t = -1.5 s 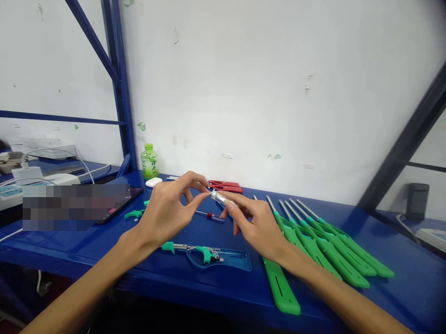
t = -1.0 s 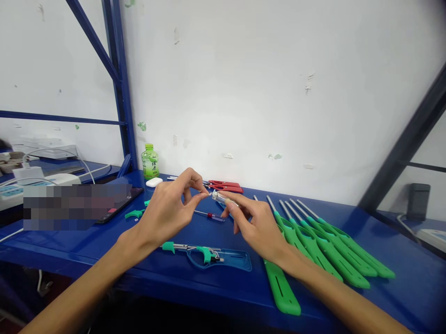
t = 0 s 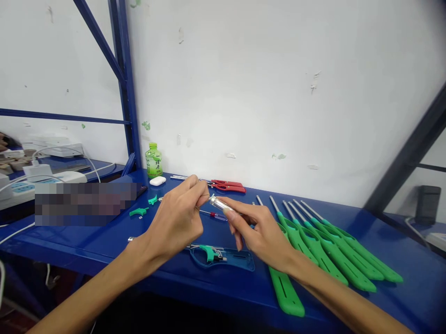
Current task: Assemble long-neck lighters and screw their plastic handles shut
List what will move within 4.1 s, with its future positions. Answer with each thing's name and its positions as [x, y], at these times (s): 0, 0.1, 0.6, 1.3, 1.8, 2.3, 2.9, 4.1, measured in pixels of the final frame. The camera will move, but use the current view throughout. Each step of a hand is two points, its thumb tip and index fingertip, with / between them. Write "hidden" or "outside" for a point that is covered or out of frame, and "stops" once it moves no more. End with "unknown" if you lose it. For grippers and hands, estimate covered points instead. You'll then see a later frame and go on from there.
blue long-neck lighter body: [209, 254] [209, 254] [209, 254] [209, 254] [209, 254] [209, 254] [216, 256] [213, 243]
clear lighter fuel tank: [222, 205] [221, 206] [224, 200] [231, 206] stops
left hand: [192, 203]/[195, 210] [193, 205]/[196, 211] [200, 194]/[206, 202] [220, 244]/[218, 250] [217, 245]/[217, 251] [213, 244]/[218, 254] [224, 255]/[221, 253] [222, 227]/[216, 234]
right hand: [225, 212]/[213, 197] [224, 213]/[212, 199] [231, 205]/[217, 195] [235, 201]/[230, 211] [233, 202]/[227, 211] [232, 203]/[226, 212] [231, 205]/[225, 213] [232, 201]/[227, 211]

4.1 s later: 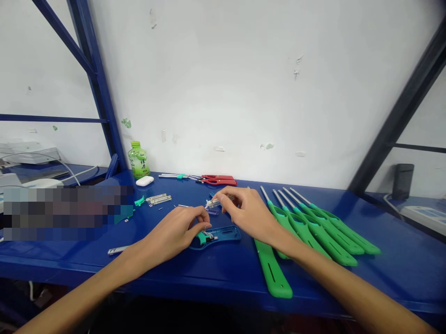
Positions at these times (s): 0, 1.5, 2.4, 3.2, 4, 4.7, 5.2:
clear lighter fuel tank: [215, 202] [206, 240] [211, 212] stops
left hand: [211, 222]/[206, 230] [199, 218]/[204, 216] [201, 219]/[206, 222] [201, 218]/[205, 223] [198, 218]/[204, 223] stops
right hand: [218, 195]/[214, 206] [202, 229]/[200, 241] [210, 208]/[208, 215] [208, 209]/[206, 215] [205, 216]/[201, 214] stops

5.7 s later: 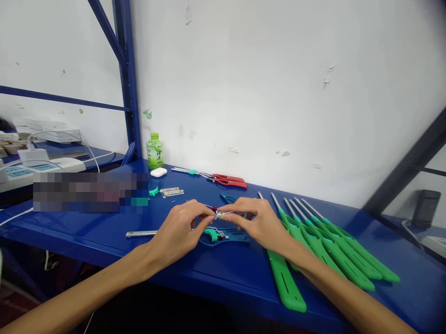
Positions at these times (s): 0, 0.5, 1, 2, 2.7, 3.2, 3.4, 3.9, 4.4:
clear lighter fuel tank: [226, 213] [227, 213] [232, 214] [233, 228] [232, 233] stops
left hand: [211, 216]/[216, 221] [213, 216]/[218, 220] [202, 228]/[208, 232] [206, 231]/[210, 231] [203, 231]/[214, 234] [194, 232]/[216, 235] [190, 235]/[220, 235] [189, 236]/[224, 239] [189, 234]/[225, 239]
right hand: [223, 215]/[217, 212] [223, 213]/[218, 212] [225, 220]/[224, 217] [228, 236]/[228, 232] [231, 233]/[226, 236] [231, 234]/[229, 240] [231, 235]/[229, 240] [231, 236]/[228, 240] [235, 235]/[230, 238]

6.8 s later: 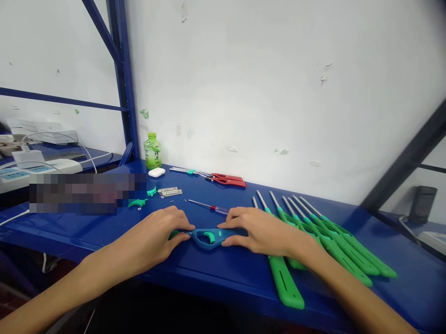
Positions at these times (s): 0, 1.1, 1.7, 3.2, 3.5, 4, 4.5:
blue long-neck lighter body: [208, 238] [204, 238] [207, 231] [203, 224] [201, 224] [202, 229] [205, 225]
blue plastic handle cover: [220, 238] [215, 237] [216, 228] [214, 218] [214, 220] [212, 226] [218, 228]
left hand: [189, 233]/[195, 235] [175, 235]/[171, 241] [184, 228]/[190, 228] [190, 230]/[189, 219] [188, 227]/[198, 212] [193, 233]/[202, 218] [179, 217]/[183, 208]
right hand: [222, 247]/[216, 231] [219, 243]/[221, 236] [222, 235]/[210, 222] [215, 225]/[212, 221] [214, 221]/[209, 219] [214, 233]/[210, 222] [218, 222]/[212, 218]

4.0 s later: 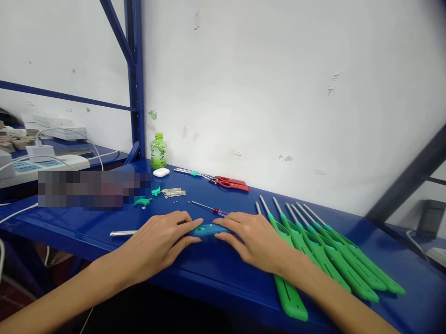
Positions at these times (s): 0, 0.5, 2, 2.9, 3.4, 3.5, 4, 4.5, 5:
small red-handled screwdriver: [216, 211] [216, 211] [220, 213] [228, 221] [232, 204] [233, 202] [231, 206] [234, 204] [258, 195]
tiny metal screw: [189, 201] [189, 201] [189, 201] [207, 213] [202, 207] [198, 204] [199, 209] [202, 217] hidden
left hand: [196, 235]/[206, 220] [183, 218]/[188, 209] [180, 193]/[182, 194] [208, 212]/[208, 213] [201, 206]/[203, 208] [199, 206]/[200, 205] [198, 208]/[200, 210] [204, 216]/[207, 210] [238, 221]/[241, 208]
right hand: [218, 236]/[213, 225] [222, 225]/[215, 221] [221, 220]/[215, 220] [234, 221]/[228, 215] [239, 206]/[230, 206] [241, 202]/[230, 202] [239, 203]/[227, 204] [240, 202]/[232, 195] [259, 184]/[255, 171]

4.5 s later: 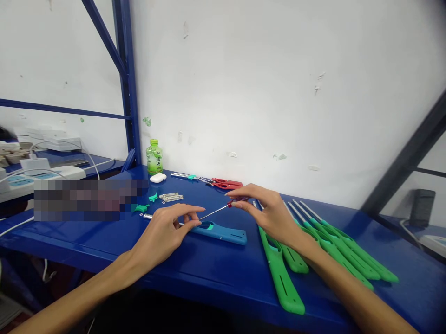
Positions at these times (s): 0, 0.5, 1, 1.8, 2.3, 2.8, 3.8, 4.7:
small red-handled screwdriver: [229, 205] [253, 195] [253, 201] [254, 200] [253, 201] [259, 205] [256, 206] [255, 202]
left hand: [201, 219]/[205, 213] [235, 222]/[238, 209] [249, 229]/[246, 232] [248, 228]/[250, 225] [249, 232]/[250, 228] [250, 227]/[250, 230] [246, 226]/[250, 228] [245, 236]/[246, 226]
right hand: [235, 203]/[227, 197] [251, 185]/[247, 172] [245, 192]/[239, 188] [244, 190]/[240, 186] [243, 193]/[237, 187] [256, 192]/[248, 195] [247, 196]/[250, 197] [249, 187]/[249, 191]

